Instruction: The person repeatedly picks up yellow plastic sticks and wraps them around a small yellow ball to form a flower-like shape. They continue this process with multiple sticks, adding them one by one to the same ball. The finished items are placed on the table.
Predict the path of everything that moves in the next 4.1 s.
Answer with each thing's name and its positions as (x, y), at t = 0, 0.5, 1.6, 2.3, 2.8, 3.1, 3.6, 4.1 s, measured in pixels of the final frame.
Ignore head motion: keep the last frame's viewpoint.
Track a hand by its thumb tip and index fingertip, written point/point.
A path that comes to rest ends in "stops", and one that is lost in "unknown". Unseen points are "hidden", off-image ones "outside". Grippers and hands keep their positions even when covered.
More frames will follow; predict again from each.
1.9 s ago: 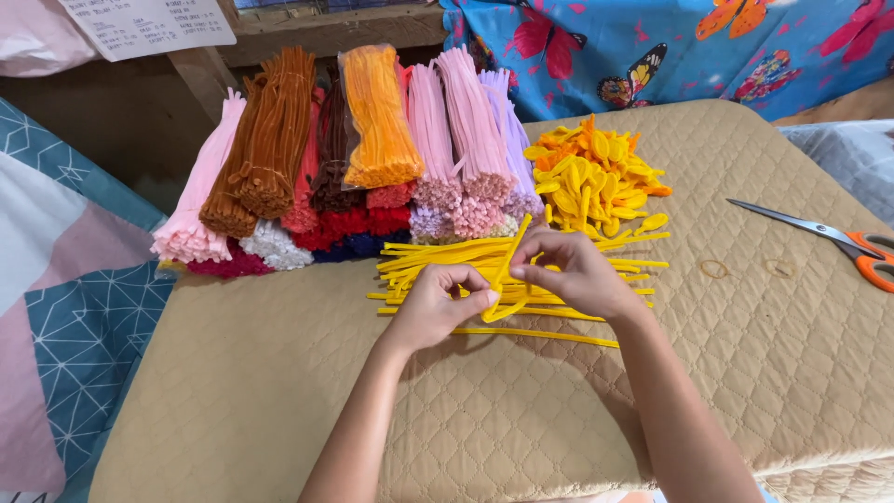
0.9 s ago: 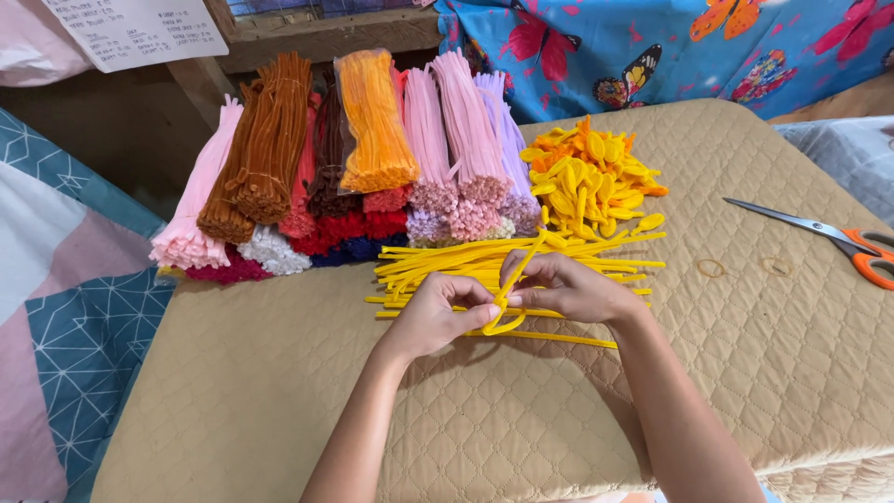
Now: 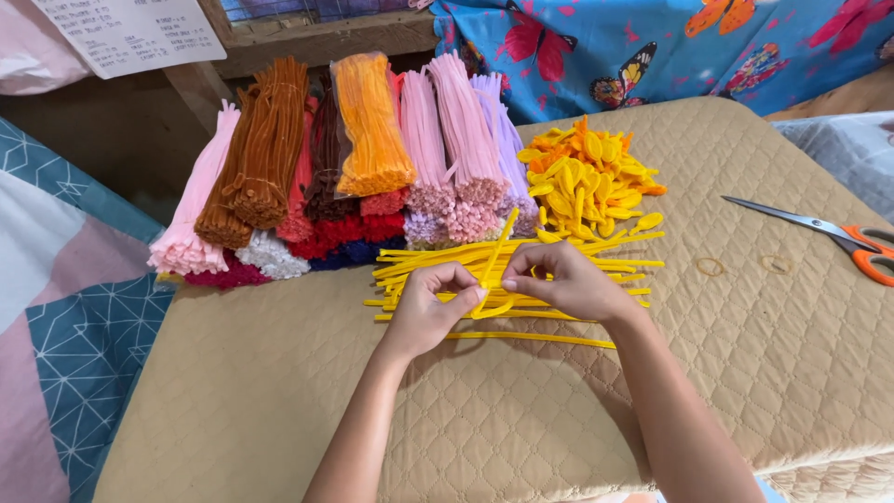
yellow pipe cleaner shaped into a petal: (485, 285) (486, 277) (484, 265) (500, 289) (497, 296) (479, 296) (476, 263) (476, 258)
left hand: (483, 295)/(483, 295) (483, 291)/(483, 294) (484, 283)/(482, 288) (494, 311)/(488, 314) (485, 321)/(486, 318) (484, 314)/(482, 314) (475, 269)/(475, 265) (473, 263)/(475, 263)
right hand: (503, 290)/(503, 290) (495, 288)/(492, 272) (491, 269)/(487, 265) (515, 257)/(527, 269) (531, 261)/(507, 226) (493, 273)/(479, 262) (496, 262)/(499, 249) (502, 258)/(509, 252)

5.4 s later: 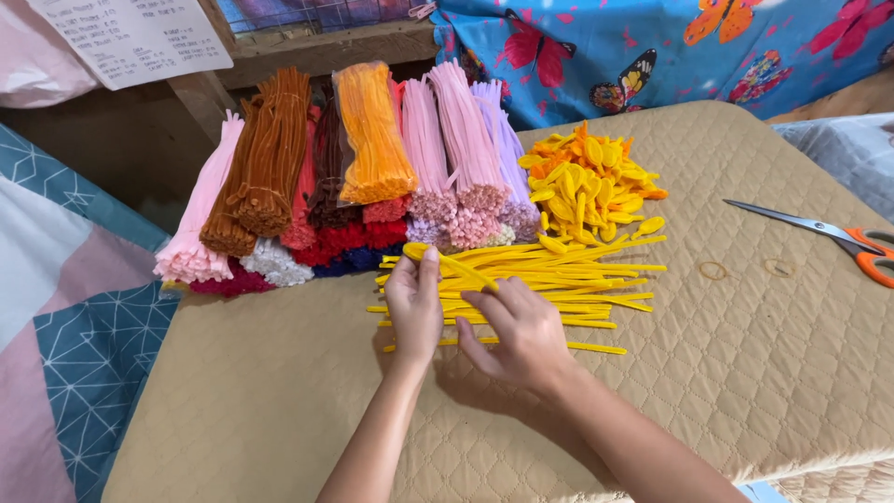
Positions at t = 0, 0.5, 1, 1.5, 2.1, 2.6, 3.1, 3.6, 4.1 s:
yellow pipe cleaner shaped into a petal: (436, 257) (460, 263) (468, 267) (467, 266) (475, 275) (483, 276) (476, 318) (504, 290) (501, 292)
left hand: (430, 254)/(438, 267) (466, 264)/(469, 282) (478, 267)/(482, 272) (471, 267)/(476, 269) (485, 274)/(488, 274) (482, 272)/(491, 256) (438, 252)/(443, 245) (473, 286)/(471, 286) (496, 310)/(492, 313)
right hand: (462, 317)/(466, 304) (490, 278)/(480, 278) (490, 277)/(497, 286) (492, 276)/(484, 269) (492, 277)/(496, 290) (494, 276)/(495, 283) (490, 306)/(493, 314) (516, 278)/(515, 282) (513, 279)/(508, 276)

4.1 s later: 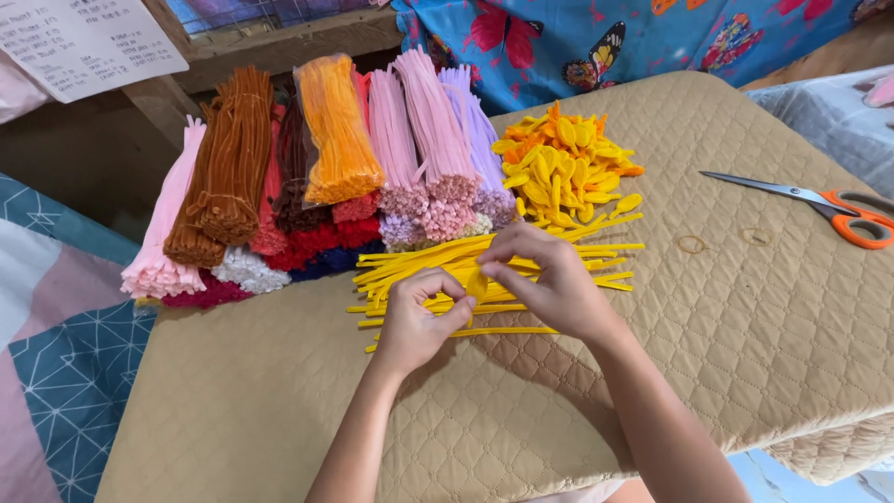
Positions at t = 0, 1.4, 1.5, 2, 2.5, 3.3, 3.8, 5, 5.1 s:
yellow pipe cleaner shaped into a petal: (476, 284) (450, 265) (445, 271) (428, 270) (433, 274) (431, 269) (426, 267) (438, 273) (428, 268)
left hand: (473, 301)/(469, 305) (472, 279)/(465, 269) (469, 277)/(465, 276) (445, 264)/(450, 264) (452, 267)/(465, 274) (445, 261)/(455, 277) (443, 267)/(451, 279) (453, 273)/(463, 291) (441, 271)/(449, 282)
right hand: (486, 270)/(481, 267) (470, 280)/(474, 271) (467, 290)/(470, 278) (457, 290)/(453, 267) (466, 279)/(463, 281) (469, 282)/(458, 273) (475, 274)/(468, 254) (471, 286)/(470, 301) (465, 290)/(475, 257)

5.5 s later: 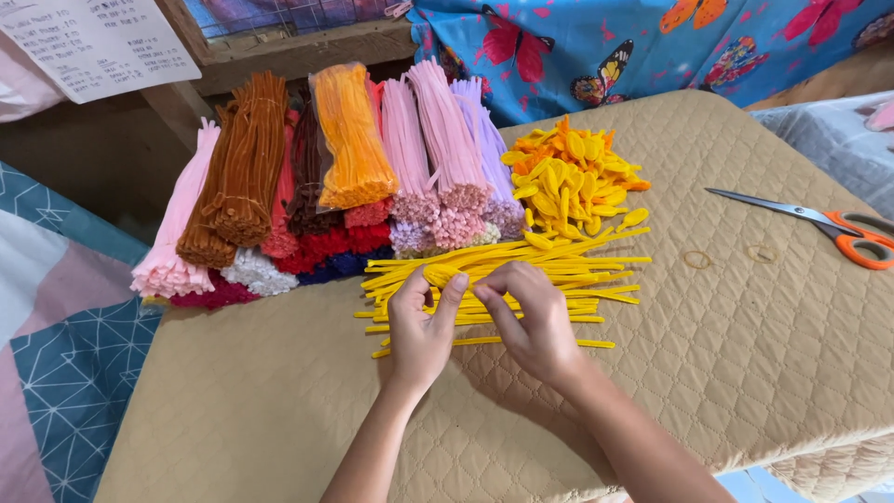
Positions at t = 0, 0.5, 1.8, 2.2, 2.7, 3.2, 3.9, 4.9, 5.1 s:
yellow pipe cleaner shaped into a petal: (444, 277) (439, 273) (444, 276) (448, 278) (465, 282) (481, 323) hidden (472, 281) (471, 278)
left hand: (457, 277)/(463, 286) (452, 277)/(459, 281) (460, 278)/(466, 288) (462, 278)/(468, 288) (482, 287)/(478, 276) (405, 257)/(420, 244) (375, 254)/(408, 254) (467, 271)/(468, 285) (458, 269)/(460, 286)
right hand: (480, 289)/(474, 293) (480, 293)/(475, 280) (484, 296)/(482, 305) (491, 297)/(487, 306) (482, 309)/(477, 305) (487, 321)/(483, 321) (562, 235)/(553, 223) (486, 287)/(479, 285) (486, 280)/(483, 284)

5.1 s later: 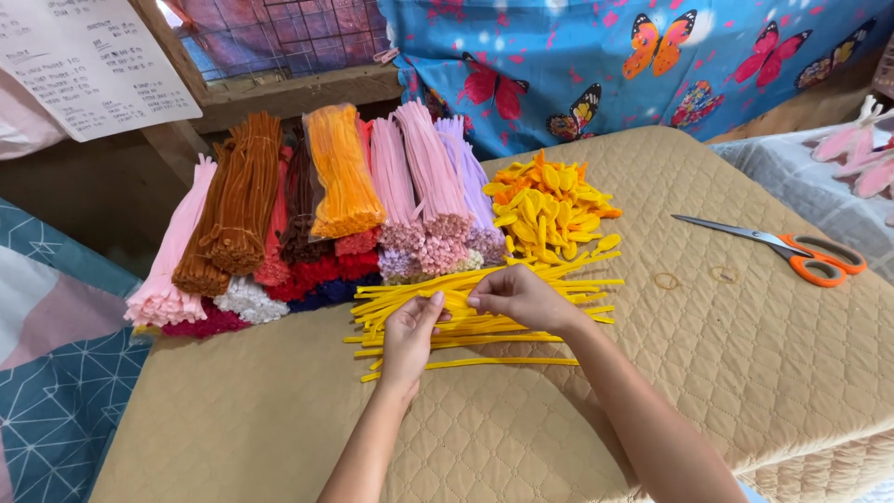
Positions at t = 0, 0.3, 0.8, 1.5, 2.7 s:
left hand: (443, 294)/(446, 311) (453, 297)/(452, 308) (447, 298)/(446, 307) (434, 291)/(443, 300) (380, 289)/(377, 276)

